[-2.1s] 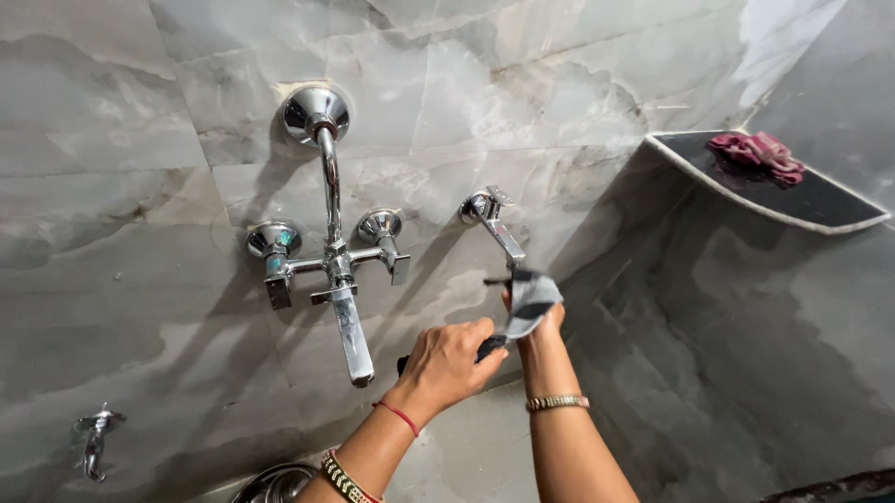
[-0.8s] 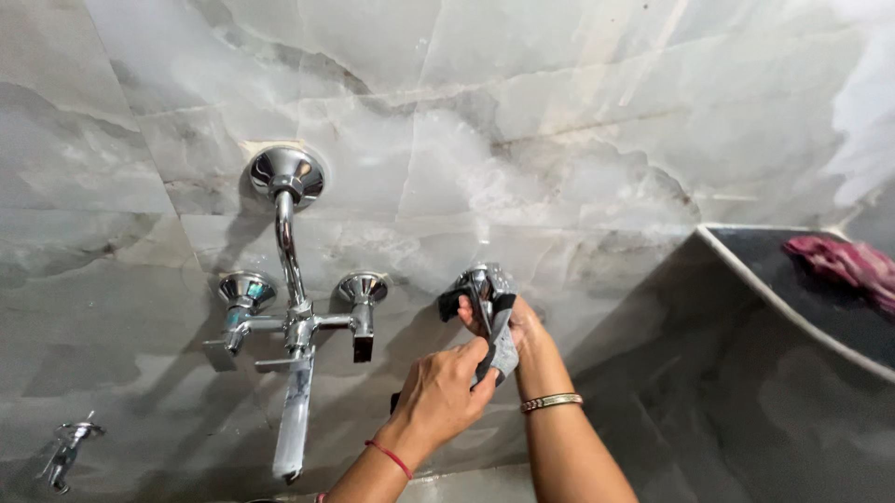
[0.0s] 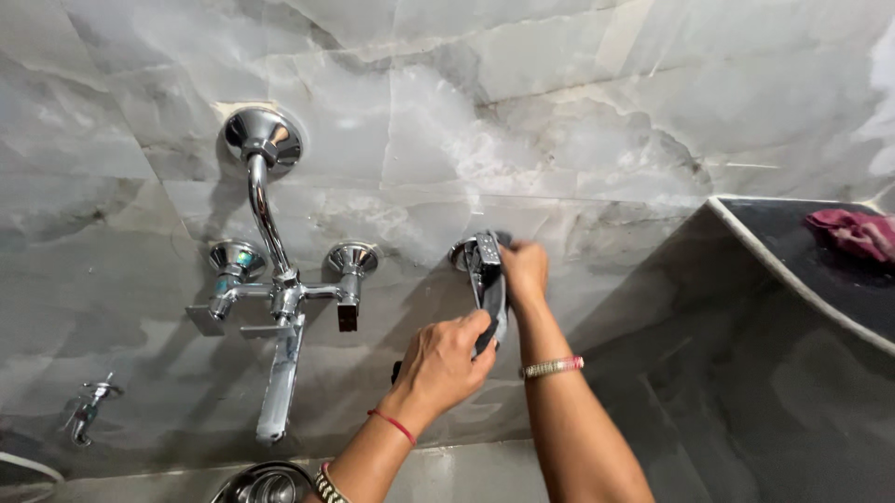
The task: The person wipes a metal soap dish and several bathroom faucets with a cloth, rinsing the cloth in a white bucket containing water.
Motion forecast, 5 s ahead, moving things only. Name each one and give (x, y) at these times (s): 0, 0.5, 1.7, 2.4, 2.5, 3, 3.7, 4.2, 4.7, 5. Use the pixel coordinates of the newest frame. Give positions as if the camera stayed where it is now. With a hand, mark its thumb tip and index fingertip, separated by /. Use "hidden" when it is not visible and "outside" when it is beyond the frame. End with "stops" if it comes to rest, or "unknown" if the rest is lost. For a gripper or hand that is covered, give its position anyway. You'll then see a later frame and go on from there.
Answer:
grey and black striped cloth: (494, 310) (495, 310) (531, 263) (456, 258) (458, 255) (452, 275) (453, 300) (508, 301) (548, 182) (471, 320)
left hand: (492, 341)/(480, 332) (496, 339)/(482, 329) (500, 318)/(474, 272) (436, 282)/(426, 292) (436, 298)/(425, 310) (437, 306)/(424, 316) (440, 331)/(436, 344) (457, 256)/(446, 261) (450, 196)/(447, 205) (456, 331)/(446, 344)
right hand: (496, 245)/(505, 256) (485, 269)/(477, 266) (581, 223)/(605, 203) (512, 289)/(513, 285) (507, 283)/(506, 278) (475, 326)/(481, 325) (494, 307)/(495, 297) (517, 330)/(522, 327) (633, 181)/(653, 186) (493, 241)/(511, 235)

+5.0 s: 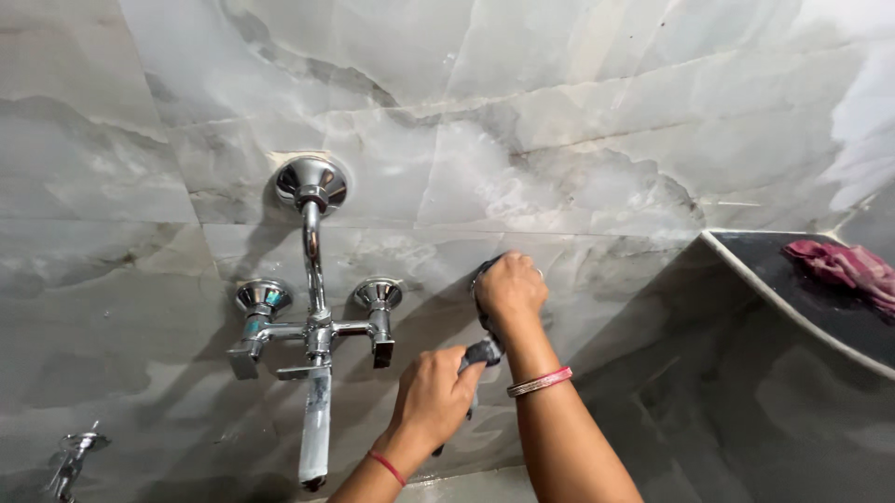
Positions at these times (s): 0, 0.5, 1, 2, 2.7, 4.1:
grey and black striped cloth: (485, 348) (493, 348) (520, 363) (490, 376) (476, 388) (484, 357)
left hand: (483, 360)/(472, 373) (466, 378)/(448, 394) (470, 401)/(448, 416) (471, 419)/(452, 433) (443, 431)/(425, 450) (488, 409)/(462, 431)
right hand: (497, 270)/(511, 264) (518, 268)/(530, 276) (560, 311)/(566, 299) (475, 315)/(489, 316) (523, 371)/(507, 389) (510, 325)/(481, 335)

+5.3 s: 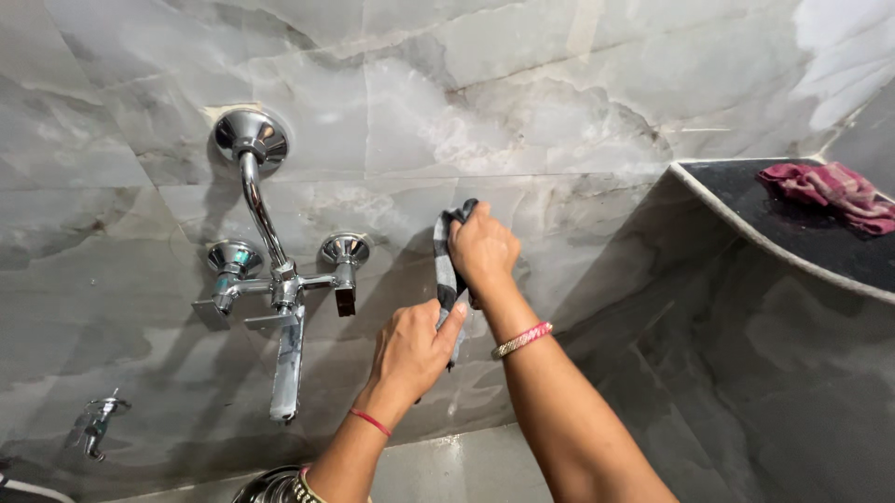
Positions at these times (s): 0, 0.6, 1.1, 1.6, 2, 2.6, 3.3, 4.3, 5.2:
grey and black striped cloth: (446, 268) (457, 263) (439, 326) (466, 295) (475, 286) (465, 290) (454, 300) (458, 286) (470, 372)
left hand: (463, 304)/(437, 328) (447, 312)/(422, 335) (426, 336)/(412, 336) (486, 235)/(497, 214) (499, 237)/(497, 231) (484, 229)/(482, 219) (422, 291)/(415, 278) (462, 327)/(432, 302) (469, 371)/(458, 368)
right hand: (458, 217)/(480, 220) (486, 214)/(495, 226) (471, 272)/(494, 261) (471, 260)/(487, 269) (479, 270)/(466, 271) (485, 263)/(464, 268) (441, 250)/(437, 257) (450, 233)/(447, 246) (470, 270)/(485, 262)

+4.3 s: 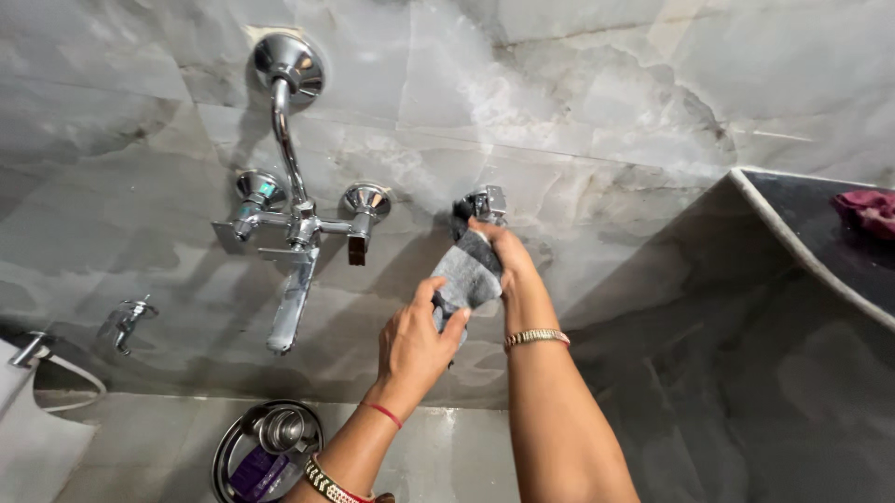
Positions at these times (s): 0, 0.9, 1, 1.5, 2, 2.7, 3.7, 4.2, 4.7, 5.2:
grey and black striped cloth: (467, 274) (463, 364) (463, 365) (477, 299) (475, 335) (454, 285) (453, 290) (455, 278) (457, 273) (481, 283)
left hand: (461, 316)/(436, 285) (460, 363)/(450, 357) (462, 364)/(454, 361) (470, 349)/(452, 366) (460, 366)/(438, 386) (445, 295)/(429, 313) (443, 309)/(424, 330) (444, 289)/(429, 314) (441, 292)/(424, 315) (448, 310)/(438, 333)
right hand: (469, 218)/(464, 231) (484, 260)/(501, 255) (486, 245)/(500, 239) (465, 236)/(464, 244) (502, 286)/(511, 299) (479, 211)/(489, 211) (482, 219)/(505, 226) (483, 205)/(519, 197) (478, 217)/(503, 232) (492, 242)/(581, 213)

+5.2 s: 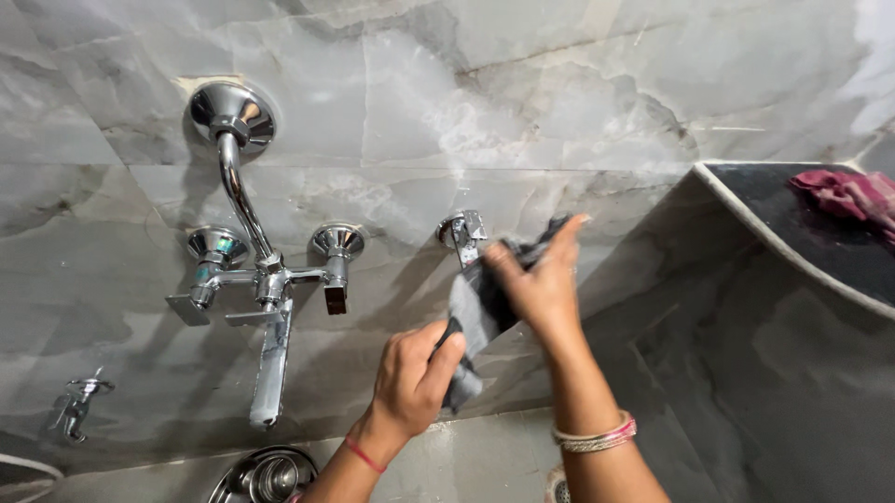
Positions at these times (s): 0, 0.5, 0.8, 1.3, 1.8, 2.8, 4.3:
grey and black striped cloth: (482, 300) (448, 299) (454, 309) (456, 309) (492, 247) (442, 265) (448, 253)
left hand: (457, 339)/(448, 362) (419, 316)/(410, 321) (428, 332)/(417, 329) (433, 350)/(424, 345) (437, 184)/(426, 175) (424, 305)/(424, 306) (440, 275)/(433, 280)
right hand: (486, 253)/(573, 212) (443, 258)/(439, 257) (459, 263)/(455, 273) (505, 276)/(475, 266) (540, 213)/(546, 215) (493, 257)/(497, 266) (473, 326)/(476, 322)

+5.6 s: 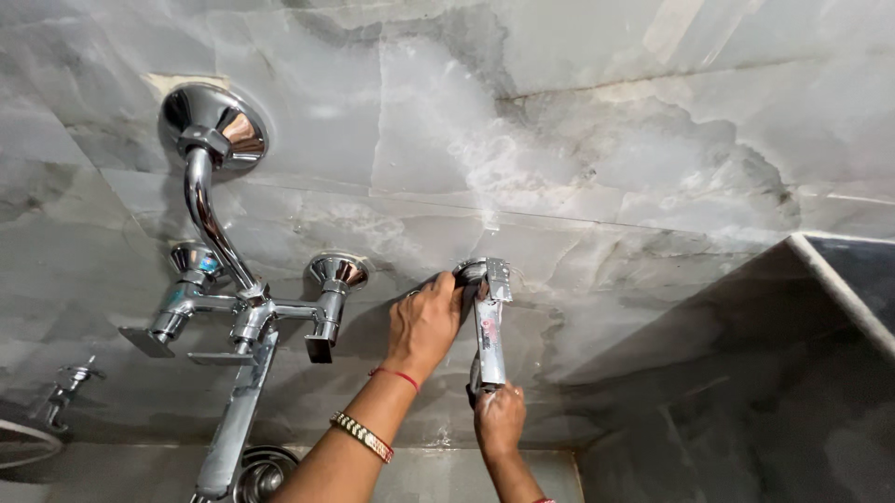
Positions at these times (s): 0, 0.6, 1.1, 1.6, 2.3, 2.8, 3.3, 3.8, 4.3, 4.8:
grey and black striped cloth: (470, 277) (463, 266) (460, 280) (407, 90) (234, 54) (271, 221) (259, 184) (256, 282) (277, 300) (270, 309)
left hand: (453, 297)/(445, 290) (443, 284)/(432, 284) (425, 325)/(412, 336) (351, 194)/(340, 203) (231, 137)/(244, 155) (244, 224)/(240, 187) (245, 185)/(229, 182) (212, 373)/(231, 326) (228, 347)/(242, 295) (233, 341)/(240, 291)
right hand: (485, 384)/(491, 378) (478, 367)/(484, 368) (527, 212)/(547, 232) outside/(500, 81) (308, 116)/(356, 84) (300, 238)/(287, 210) (294, 223)/(290, 209) (297, 261)/(307, 241) (292, 350)/(323, 346) (284, 401)/(307, 386)

